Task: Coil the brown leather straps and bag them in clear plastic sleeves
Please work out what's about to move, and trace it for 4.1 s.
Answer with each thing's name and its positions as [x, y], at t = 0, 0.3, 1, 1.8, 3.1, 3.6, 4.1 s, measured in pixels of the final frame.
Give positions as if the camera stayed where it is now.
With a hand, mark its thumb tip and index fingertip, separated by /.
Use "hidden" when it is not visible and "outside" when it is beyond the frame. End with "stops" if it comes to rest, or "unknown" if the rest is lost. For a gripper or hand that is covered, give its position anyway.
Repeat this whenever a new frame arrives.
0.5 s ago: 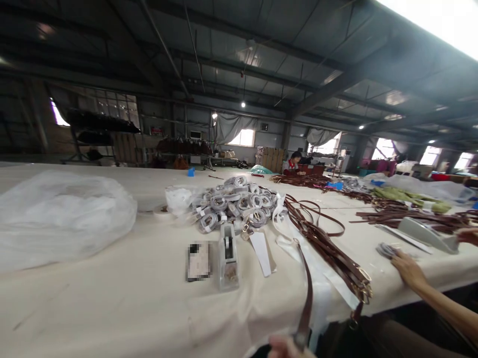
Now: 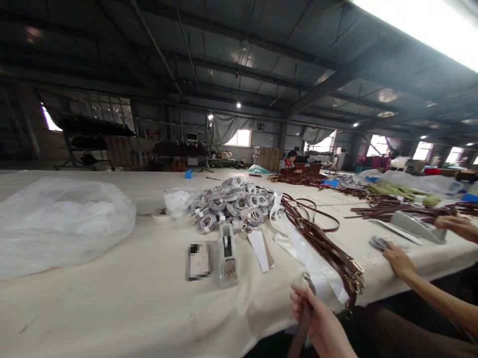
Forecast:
brown leather strap: [303, 323] [297, 298] [303, 254] outside outside outside outside
clear plastic sleeve: hidden hidden [268, 333] outside outside outside outside
right hand: [307, 286]/[292, 289] [289, 310]/[274, 288] [314, 207]/[285, 221] outside unknown

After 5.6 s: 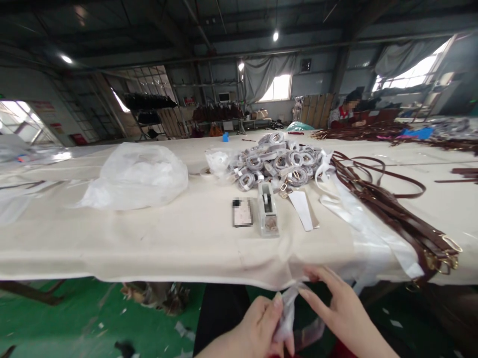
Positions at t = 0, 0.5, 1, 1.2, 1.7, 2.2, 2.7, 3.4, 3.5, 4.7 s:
brown leather strap: [288, 310] [262, 288] [292, 311] [283, 321] [252, 271] [271, 296] [281, 352] outside outside hidden
clear plastic sleeve: [288, 310] [262, 288] [292, 311] [283, 321] [252, 271] [271, 296] [281, 352] outside outside hidden
left hand: [281, 295]/outside [251, 263]/[279, 298] [278, 308]/[285, 347] [269, 288]/outside [237, 246]/[266, 263] [280, 322]/[274, 279] [283, 318]/outside [293, 312]/[296, 312] [306, 339]/[306, 321] unknown
right hand: [305, 297]/[302, 285] [268, 345]/[268, 357] [307, 305]/[305, 300] [301, 321]/[291, 282] [274, 355]/outside outside [305, 329]/[297, 328] outside outside [300, 267]/[301, 274]

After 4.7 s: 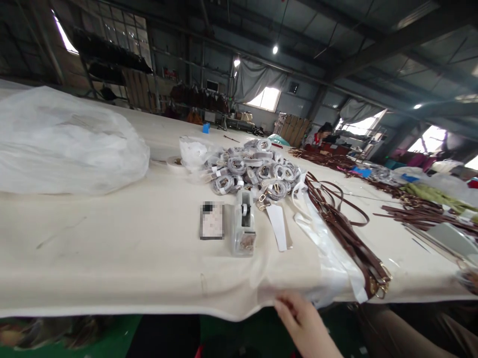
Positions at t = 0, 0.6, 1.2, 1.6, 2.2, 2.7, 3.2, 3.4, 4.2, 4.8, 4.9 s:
white paper strip: hidden [274, 214] [296, 226] [286, 333] outside hidden hidden hidden outside outside outside
right hand: [273, 299]/[272, 305] [276, 228]/[275, 232] [300, 240]/[295, 242] outside outside outside outside outside outside outside outside

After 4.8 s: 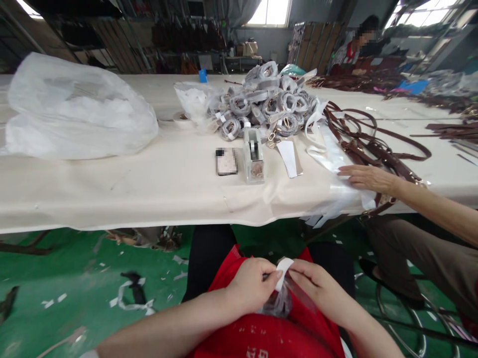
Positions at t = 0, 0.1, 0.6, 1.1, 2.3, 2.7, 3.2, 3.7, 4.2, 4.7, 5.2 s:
brown leather strap: [277, 300] [279, 300] [280, 296] [279, 296] [248, 239] [250, 238] [253, 237] [255, 236] [259, 238] [256, 237] [253, 246]
clear plastic sleeve: [279, 300] [280, 300] [281, 298] [280, 298] [257, 236] [257, 235] [258, 234] [258, 232] [263, 233] [262, 232] [255, 246]
white paper strip: [282, 272] [285, 273] [282, 278] [279, 282] [246, 239] [248, 236] [251, 232] [254, 227] [257, 234] [255, 233] [245, 231]
left hand: [281, 272]/[275, 293] [282, 274]/[278, 294] [280, 279]/[274, 271] [275, 282]/[277, 270] [250, 235]/[257, 239] unknown
right hand: [285, 271]/[278, 277] [286, 271]/[283, 283] [281, 273]/[279, 280] [286, 276]/[278, 281] [274, 191]/[269, 183] [253, 153]/[253, 162] [259, 171]/[262, 179] [264, 233]/[271, 249] [263, 238]/[275, 255] [262, 243]/[263, 257] [277, 239]/[281, 252]

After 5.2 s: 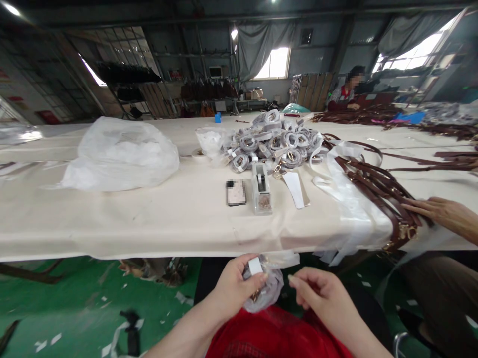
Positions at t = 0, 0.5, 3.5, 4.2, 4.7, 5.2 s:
brown leather strap: [263, 285] [279, 296] hidden hidden hidden hidden
clear plastic sleeve: [265, 285] [280, 296] hidden hidden hidden hidden
white paper strip: [255, 266] [270, 284] hidden hidden hidden hidden
clear plastic sleeve: hidden hidden [347, 192] [354, 218] [330, 243] [333, 254]
left hand: [272, 276]/[269, 263] [269, 293]/[282, 287] unknown
right hand: [289, 278]/[293, 294] [283, 298]/[277, 271] [352, 200]/[356, 197] [348, 218]/[346, 222] unknown

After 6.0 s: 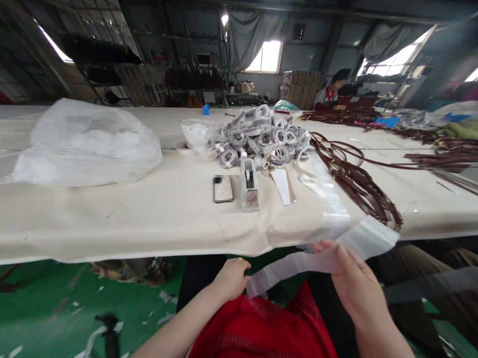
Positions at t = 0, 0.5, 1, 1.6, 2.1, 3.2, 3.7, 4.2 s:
clear plastic sleeve: [317, 261] [266, 314] [275, 303] [281, 308] [263, 288] hidden hidden [267, 275]
brown leather strap: hidden hidden hidden hidden hidden hidden [356, 192] [343, 214]
left hand: [253, 274]/[256, 272] [241, 252]/[269, 265] [267, 311]/[280, 274] [270, 306]/[284, 278] [267, 275]/[263, 285] unknown
right hand: [337, 246]/[322, 242] [262, 300]/[259, 321] unknown

